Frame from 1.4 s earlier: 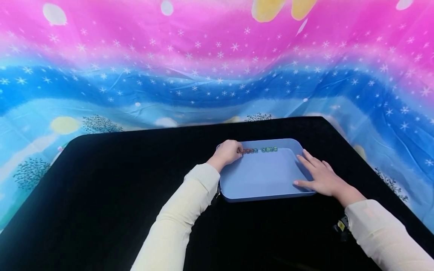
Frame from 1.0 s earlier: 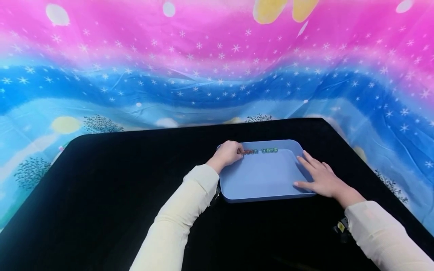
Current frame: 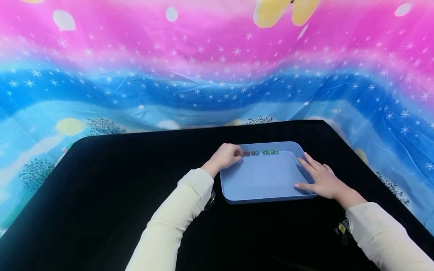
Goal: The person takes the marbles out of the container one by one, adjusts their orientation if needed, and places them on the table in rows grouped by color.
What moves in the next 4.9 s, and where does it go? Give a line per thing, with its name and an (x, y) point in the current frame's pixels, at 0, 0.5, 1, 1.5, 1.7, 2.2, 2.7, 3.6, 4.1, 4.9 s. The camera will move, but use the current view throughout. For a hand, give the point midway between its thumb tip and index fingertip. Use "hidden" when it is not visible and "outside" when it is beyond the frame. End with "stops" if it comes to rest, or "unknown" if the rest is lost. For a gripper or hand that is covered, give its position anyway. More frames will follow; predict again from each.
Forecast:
dark glass marble: (243, 155) (240, 155) (237, 156) (229, 156) (224, 156) (215, 155) (205, 156) (199, 163) stops
left hand: (244, 157) (242, 156) (240, 156) (232, 158) (227, 157) (217, 156) (207, 157) (201, 164) stops

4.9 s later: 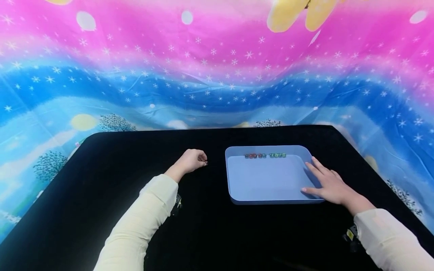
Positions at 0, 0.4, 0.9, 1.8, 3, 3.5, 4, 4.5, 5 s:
left hand: (208, 163) (207, 160) (213, 155) (233, 152) (250, 153) (253, 154) (252, 156) stops

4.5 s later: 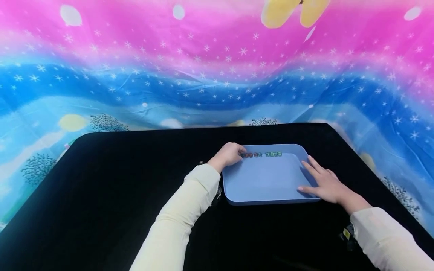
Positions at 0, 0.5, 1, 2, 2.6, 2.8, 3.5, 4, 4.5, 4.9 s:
dark glass marble: (243, 155) (242, 155) (242, 155) (243, 154) (240, 154) (237, 155) (223, 152) (212, 152) (202, 156) (197, 161)
left hand: (247, 155) (245, 155) (245, 156) (246, 153) (244, 154) (240, 155) (227, 152) (215, 153) (205, 158) (199, 162)

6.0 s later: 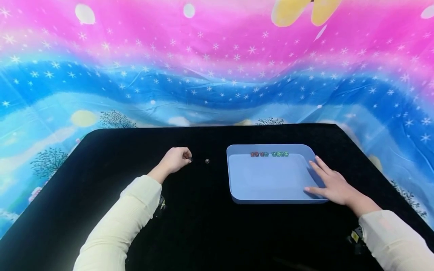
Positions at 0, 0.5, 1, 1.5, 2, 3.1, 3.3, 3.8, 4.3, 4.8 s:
left hand: (193, 160) (192, 161) (192, 161) (192, 159) (194, 156) (220, 159) (227, 159) (237, 156) (246, 153) (255, 152)

